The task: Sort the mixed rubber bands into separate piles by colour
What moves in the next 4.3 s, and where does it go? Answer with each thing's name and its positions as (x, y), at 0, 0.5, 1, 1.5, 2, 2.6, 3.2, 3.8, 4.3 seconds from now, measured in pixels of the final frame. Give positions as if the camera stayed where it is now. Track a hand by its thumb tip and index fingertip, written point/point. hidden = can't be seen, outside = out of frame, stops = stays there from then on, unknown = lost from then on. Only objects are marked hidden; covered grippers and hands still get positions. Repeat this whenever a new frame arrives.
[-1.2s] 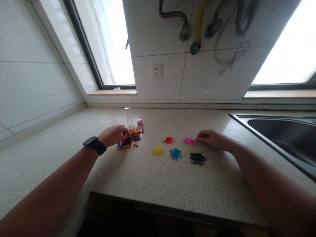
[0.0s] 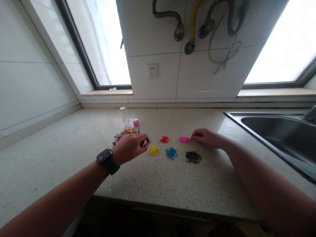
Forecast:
blue rubber band: (149, 143) (168, 151) hidden hidden hidden hidden hidden hidden hidden
red rubber band: (131, 146) (131, 146) (131, 146) (131, 146) (131, 146) (131, 146) (146, 140) (162, 147) (161, 148)
black rubber band: hidden hidden hidden hidden hidden (131, 145) (147, 139) (163, 147) (162, 148)
left hand: (147, 144)/(147, 144) (165, 156)/(164, 156) (164, 156)/(163, 157) (169, 184)/(166, 184) (167, 186)/(164, 184) (167, 189)/(163, 187) (166, 186)/(163, 183) (159, 152)/(158, 153) (160, 151)/(158, 152)
right hand: (191, 138)/(192, 140) (190, 138)/(192, 140) (189, 139)/(191, 140) (191, 136)/(192, 138) (162, 136)/(161, 137) (134, 146)/(136, 145) (151, 140)/(151, 141) (167, 149)/(166, 149) (167, 150)/(166, 150)

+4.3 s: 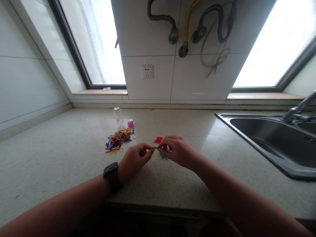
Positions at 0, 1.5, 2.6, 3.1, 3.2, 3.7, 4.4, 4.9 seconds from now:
red rubber band: (155, 148) (154, 137) (156, 139) hidden hidden hidden hidden hidden
black rubber band: (157, 148) (170, 133) (180, 143) (186, 154) (185, 153) hidden hidden hidden
left hand: (154, 151)/(153, 152) (154, 137)/(152, 138) (156, 139)/(154, 140) (146, 146)/(147, 145) (147, 146)/(147, 145) (164, 175)/(163, 176) (164, 178)/(163, 179) (134, 138)/(135, 137)
right hand: (161, 150)/(160, 150) (174, 135)/(173, 136) (183, 146)/(184, 146) (191, 156)/(192, 156) (189, 153)/(193, 153) (185, 135)/(186, 138) stops

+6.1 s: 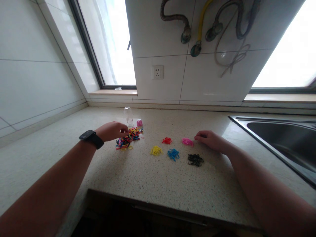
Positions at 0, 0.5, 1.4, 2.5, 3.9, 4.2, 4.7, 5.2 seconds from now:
blue rubber band: (127, 132) (133, 131) (179, 171) (175, 163) hidden hidden hidden hidden
black rubber band: hidden hidden hidden hidden hidden (138, 137) (139, 136) (187, 136)
left hand: (128, 134)/(127, 135) (133, 132)/(131, 132) (176, 173)/(174, 170) (174, 170)/(173, 170) (186, 214)/(182, 205) (186, 214)/(181, 204) (186, 213)/(181, 204) (184, 211)/(181, 205)
right hand: (195, 138)/(196, 141) (195, 138)/(196, 141) (194, 139)/(195, 142) (194, 140)/(195, 142) (139, 139)/(141, 138) (140, 138)/(139, 138) (143, 137)/(142, 137) (188, 140)/(189, 139)

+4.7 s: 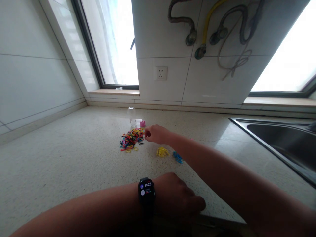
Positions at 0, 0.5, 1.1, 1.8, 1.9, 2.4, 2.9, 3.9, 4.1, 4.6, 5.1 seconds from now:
black rubber band: (144, 137) (193, 137) (201, 159) hidden hidden hidden hidden hidden hidden hidden hidden
blue rubber band: hidden hidden hidden hidden hidden hidden hidden hidden (138, 138) (176, 156) (176, 158)
left hand: (198, 217)/(192, 207) (196, 214)/(193, 208) (194, 212)/(194, 210) (194, 212)/(194, 211) (193, 212)/(194, 211) (151, 138)/(145, 138) (141, 139)/(136, 139) (140, 140)/(137, 140) (139, 139)/(136, 139) (174, 157)/(172, 156) (174, 160)/(171, 160)
right hand: (148, 139)/(147, 138) (195, 141)/(195, 140) (207, 163)/(206, 162) (203, 145)/(203, 147) (203, 143)/(204, 146) stops

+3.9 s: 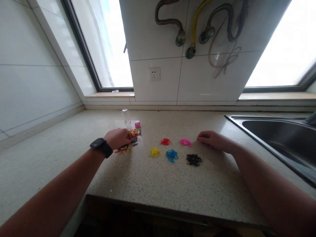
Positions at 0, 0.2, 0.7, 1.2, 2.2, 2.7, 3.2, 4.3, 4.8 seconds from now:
blue rubber band: hidden (132, 139) (166, 155) (168, 157) hidden hidden hidden hidden hidden
black rubber band: (135, 145) (135, 145) (135, 145) (135, 145) (135, 145) (135, 145) (135, 144) (193, 156) hidden
left hand: (133, 141)/(131, 141) (133, 140)/(130, 140) (165, 156)/(164, 156) (166, 159)/(163, 160) (178, 196)/(173, 196) stops
right hand: (197, 140)/(199, 143) (197, 140)/(199, 143) (196, 140)/(198, 143) (196, 140)/(198, 143) (187, 134)/(188, 136) (142, 144)/(142, 142) (139, 143)/(140, 143) (195, 157)/(194, 157) (195, 138)/(195, 140)

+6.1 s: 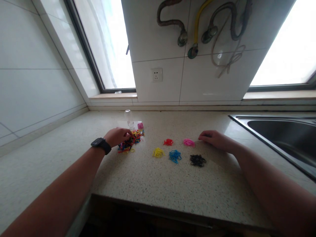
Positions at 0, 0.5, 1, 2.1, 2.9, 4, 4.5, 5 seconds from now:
red rubber band: hidden hidden hidden (135, 131) (164, 139) (167, 141) hidden hidden
left hand: (130, 136)/(131, 136) (132, 134)/(131, 134) (134, 131)/(133, 131) (136, 132)/(133, 133) (163, 140)/(160, 140) (160, 140)/(162, 140) (185, 195)/(193, 188) (188, 202)/(194, 195)
right hand: (199, 138)/(200, 142) (198, 138)/(200, 142) (198, 139)/(199, 142) (198, 139)/(199, 142) (197, 140)/(198, 143) (197, 140)/(198, 143) (197, 140)/(198, 143) (179, 132)/(180, 133)

